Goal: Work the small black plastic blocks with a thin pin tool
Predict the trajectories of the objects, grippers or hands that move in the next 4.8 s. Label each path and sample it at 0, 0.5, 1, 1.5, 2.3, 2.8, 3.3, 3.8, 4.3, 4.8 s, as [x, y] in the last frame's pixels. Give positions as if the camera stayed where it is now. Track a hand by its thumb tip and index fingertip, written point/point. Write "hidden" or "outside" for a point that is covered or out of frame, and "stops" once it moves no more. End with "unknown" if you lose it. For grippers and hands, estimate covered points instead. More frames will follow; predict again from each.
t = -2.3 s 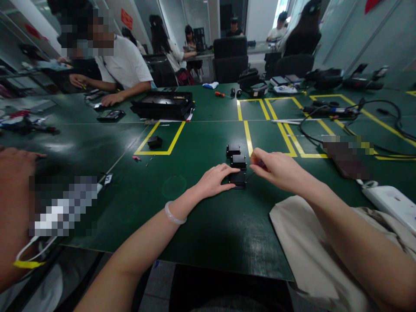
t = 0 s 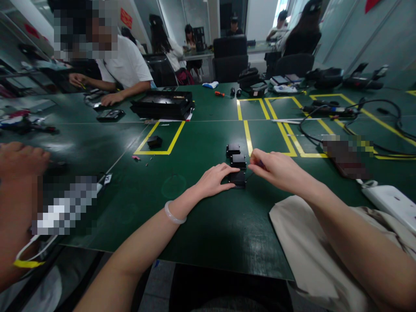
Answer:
right hand: [251, 166]/[254, 167] [251, 166]/[250, 164] [252, 166]/[252, 162] [249, 167]/[254, 165] [249, 167]/[250, 163] [248, 165]/[252, 164] [249, 160]/[262, 164] [249, 161]/[259, 162] [251, 164]/[247, 161] [246, 166]/[251, 167]

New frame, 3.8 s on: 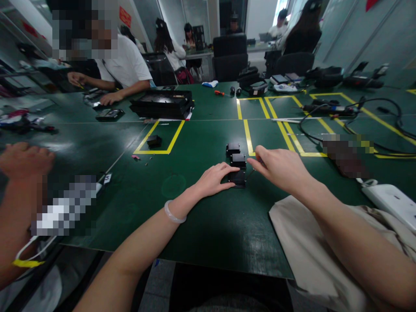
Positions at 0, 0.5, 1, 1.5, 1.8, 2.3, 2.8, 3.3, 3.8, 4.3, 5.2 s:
right hand: [249, 160]/[259, 161] [251, 163]/[247, 160] [246, 166]/[251, 166] [243, 163]/[253, 170] [244, 160]/[254, 169] [248, 157]/[257, 164] [251, 155]/[256, 158] [248, 158]/[252, 160] [250, 159]/[248, 158] [248, 161]/[247, 159] [245, 162]/[247, 163]

